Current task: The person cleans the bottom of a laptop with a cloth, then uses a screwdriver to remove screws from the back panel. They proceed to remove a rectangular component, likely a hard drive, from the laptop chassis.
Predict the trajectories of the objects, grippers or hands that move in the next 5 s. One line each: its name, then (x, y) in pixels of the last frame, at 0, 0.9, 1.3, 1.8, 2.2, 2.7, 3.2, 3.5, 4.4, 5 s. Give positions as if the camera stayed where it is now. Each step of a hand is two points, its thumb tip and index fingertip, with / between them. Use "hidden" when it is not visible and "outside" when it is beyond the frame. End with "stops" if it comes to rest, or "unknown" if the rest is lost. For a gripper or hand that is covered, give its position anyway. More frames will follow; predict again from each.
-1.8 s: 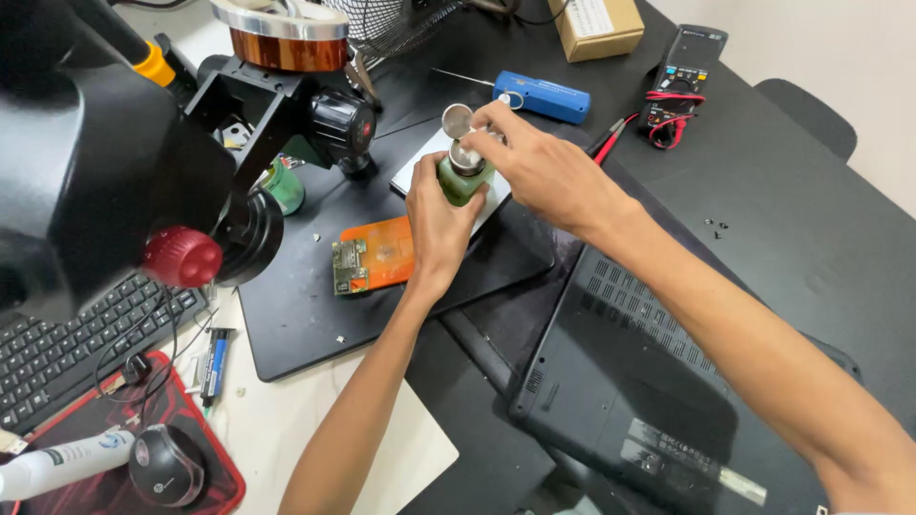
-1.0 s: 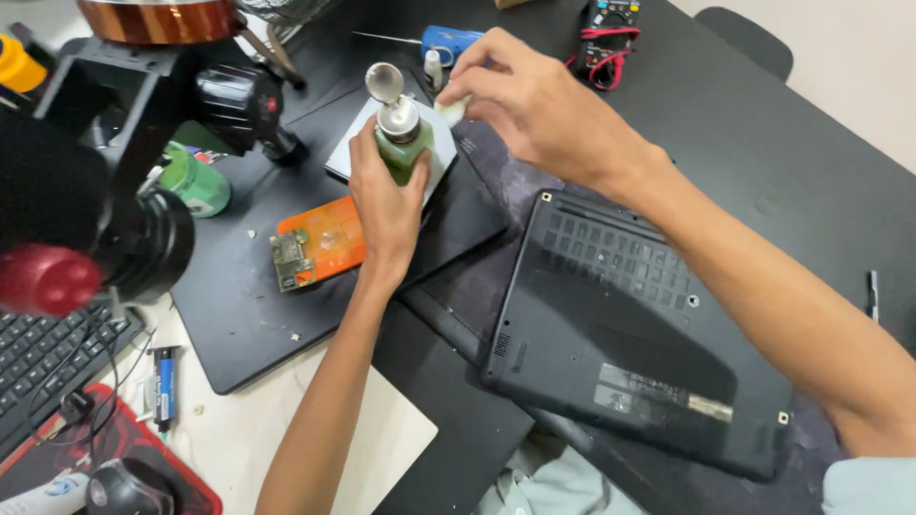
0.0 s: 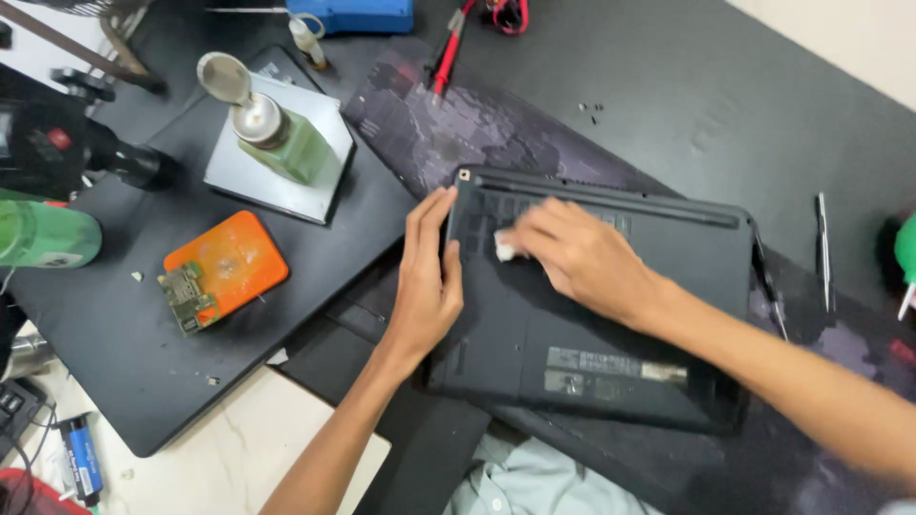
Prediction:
black laptop: (594, 300) (594, 300) (594, 300) (594, 300) (594, 300) (594, 300) (594, 300) (594, 300) (612, 310) (602, 293)
small white cloth wad: (505, 245) (483, 190) (470, 306) (512, 271) (501, 324) (518, 240) (502, 290) (551, 205) (639, 219) (597, 373)
left hand: (451, 243)/(448, 192) (405, 240)/(400, 211) (382, 228)/(400, 208) (388, 222)/(405, 205) (401, 227)/(423, 208) (407, 226)/(431, 211) (412, 231)/(430, 210) (431, 269)/(445, 241) (515, 228)/(504, 176) (585, 271)/(575, 204)
right hand: (535, 257)/(511, 243) (494, 221)/(475, 210) (499, 292)/(477, 282) (531, 298)/(514, 285) (537, 315)/(512, 306) (539, 266)/(522, 258) (530, 311)/(512, 300) (568, 221)/(562, 214) (656, 226)/(656, 213) (624, 386)/(615, 375)

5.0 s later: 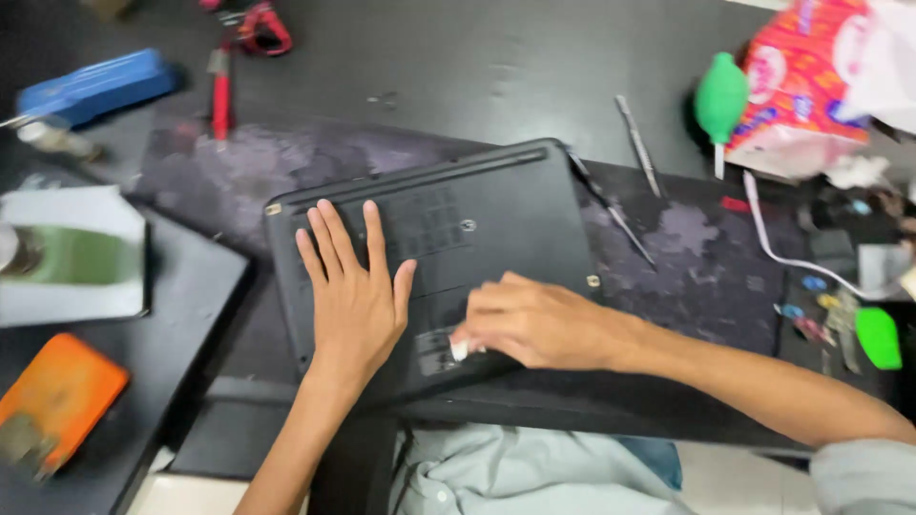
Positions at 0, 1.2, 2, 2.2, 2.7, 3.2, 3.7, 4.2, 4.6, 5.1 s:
black laptop: (437, 272) (459, 269) (435, 279) (441, 281) (440, 282) (443, 275) (441, 287) (433, 283) stops
small white cloth wad: (461, 346) (631, 89) stops
wooden-handled brush: hidden hidden hidden hidden hidden hidden (517, 163) (509, 167) (522, 154) (436, 206)
left hand: (408, 261)/(365, 206) (397, 224)/(423, 209) (622, 290)/(634, 253) (628, 287)/(630, 250) (634, 291)/(627, 253) (546, 301)/(559, 242) (470, 265)/(462, 209) (424, 240)/(417, 196) (393, 242)/(392, 191) (343, 251)/(342, 190)
right hand: (475, 352)/(464, 346) (458, 435)/(413, 383) outside outside unknown

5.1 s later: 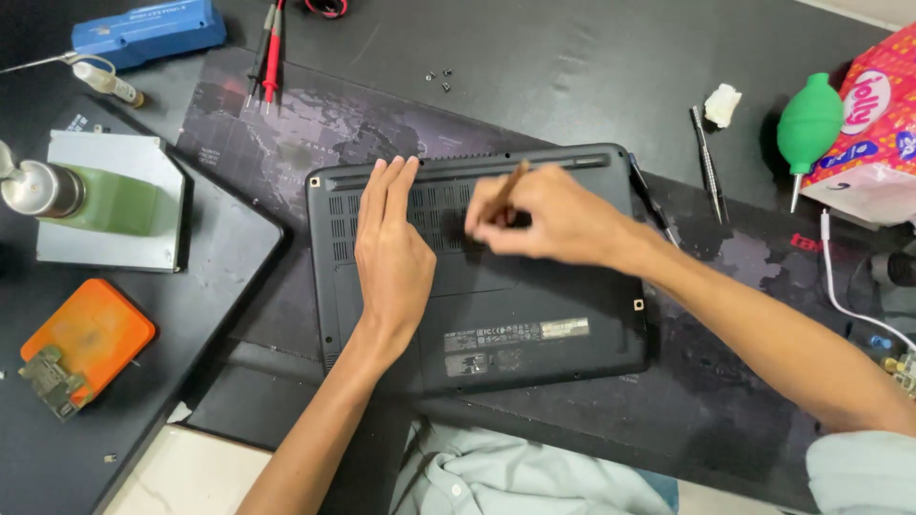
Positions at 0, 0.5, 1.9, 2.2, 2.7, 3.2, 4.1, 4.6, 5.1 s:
wooden-handled brush: (502, 195) (507, 207) (551, 239) (593, 229) (556, 351) (585, 214) (464, 182) (332, 197) (335, 191)
left hand: (398, 223)/(410, 162) (380, 246)/(401, 190) (385, 246)/(399, 191) (384, 246)/(398, 190) (383, 247)/(400, 192) (385, 243)/(398, 190) (361, 291)/(352, 242) (313, 295)/(277, 242) (321, 301)/(268, 244)
right hand: (494, 217)/(486, 207) (502, 232)/(493, 222) (527, 270)/(523, 259) (560, 270)/(555, 263) (543, 351)/(535, 344) (559, 233)/(560, 226) (439, 225)/(435, 212) (337, 237)/(335, 227) (337, 244)/(333, 237)

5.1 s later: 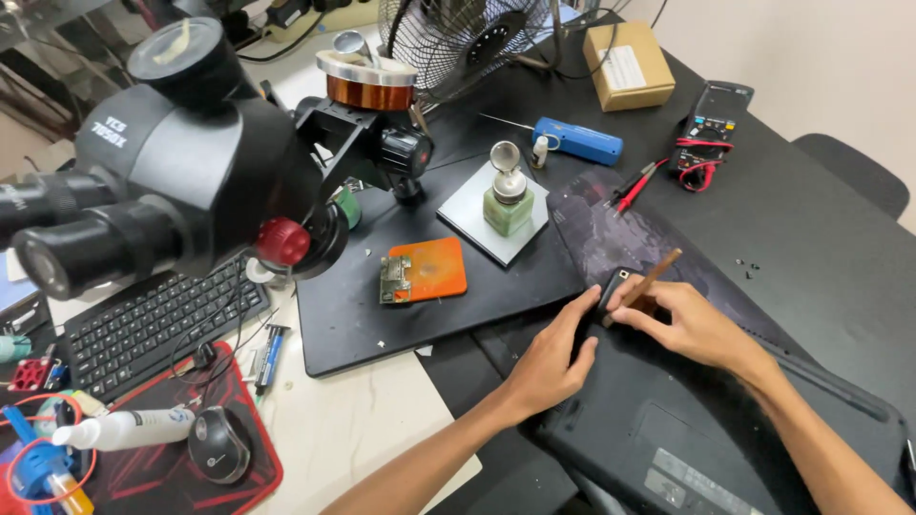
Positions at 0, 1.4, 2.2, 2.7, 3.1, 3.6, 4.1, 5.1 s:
wooden-handled brush: (644, 283) (681, 245) (528, 113) (514, 126) (512, 132) (518, 131) (677, 200) (667, 281)
left hand: (590, 341)/(589, 285) (595, 338)/(594, 285) (593, 332)/(597, 291) (591, 331)/(597, 292) (572, 322)/(588, 294) (570, 323)/(591, 301) (564, 327)/(589, 310) (560, 319)/(584, 303)
right hand: (618, 315)/(613, 309) (654, 267)/(654, 256) (511, 150)/(518, 133) (500, 161)/(508, 146) (500, 163)/(507, 148) (506, 161)/(513, 148) (642, 223)/(650, 213) (647, 291)/(653, 285)

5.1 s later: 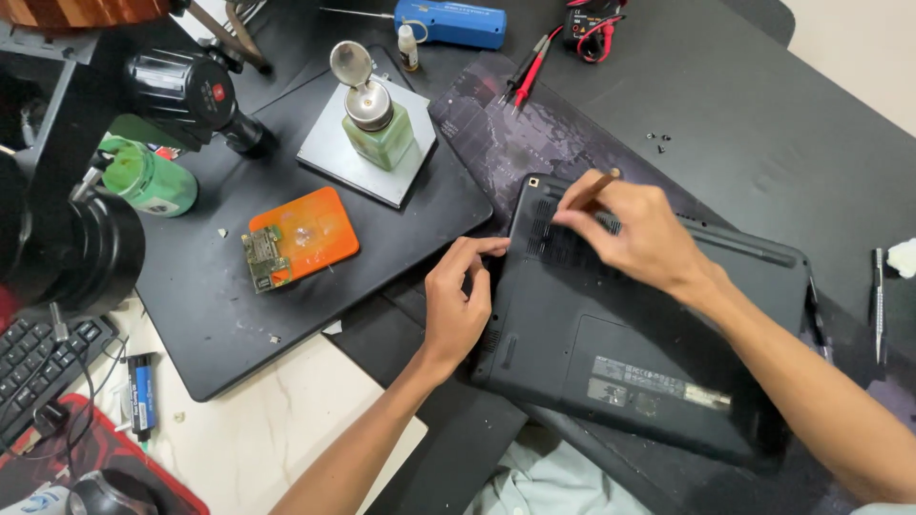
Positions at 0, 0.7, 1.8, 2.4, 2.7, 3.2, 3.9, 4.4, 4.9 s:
wooden-handled brush: (587, 195) (645, 163) (598, 159) (584, 187) (628, 196) (631, 274) (644, 195) (603, 201) (588, 218)
right hand: (568, 212)/(573, 202) (618, 193)/(621, 186) (558, 210)/(563, 202) (553, 229)/(557, 220) (590, 233)/(594, 229) (616, 275)/(619, 273) (605, 210)/(604, 203) (563, 215)/(559, 208) (552, 235)/(552, 224)

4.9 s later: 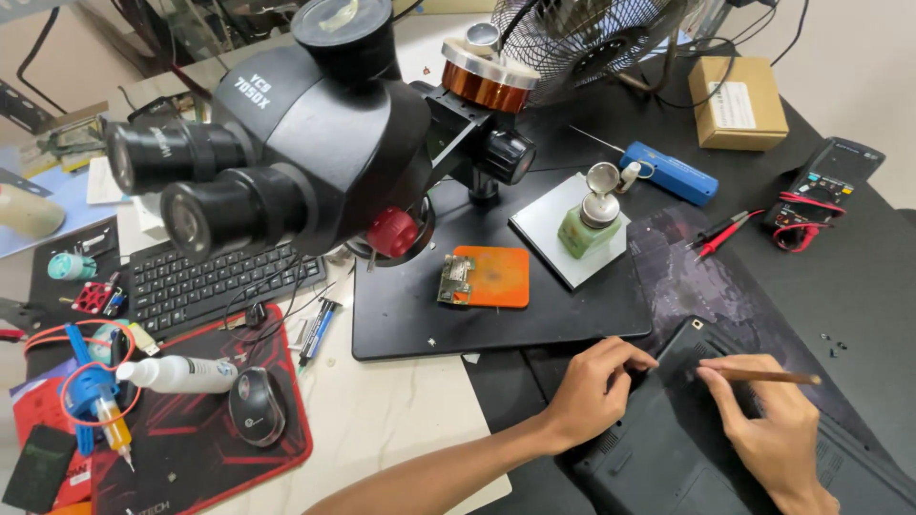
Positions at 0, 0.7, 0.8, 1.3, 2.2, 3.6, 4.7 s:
wooden-handled brush: (754, 375) (760, 371) (747, 343) (656, 268) stops
left hand: (621, 370)/(649, 360) (619, 367)/(644, 358) (616, 363)/(643, 357) (615, 370)/(643, 360) (654, 392)/(669, 367) (832, 392)/(836, 371) (788, 388)/(778, 379)
right hand: (709, 373)/(713, 364) (703, 367)/(704, 357) (711, 352)/(711, 337) (680, 292)/(687, 265) outside (884, 504)/(888, 498) (858, 489)/(874, 483)

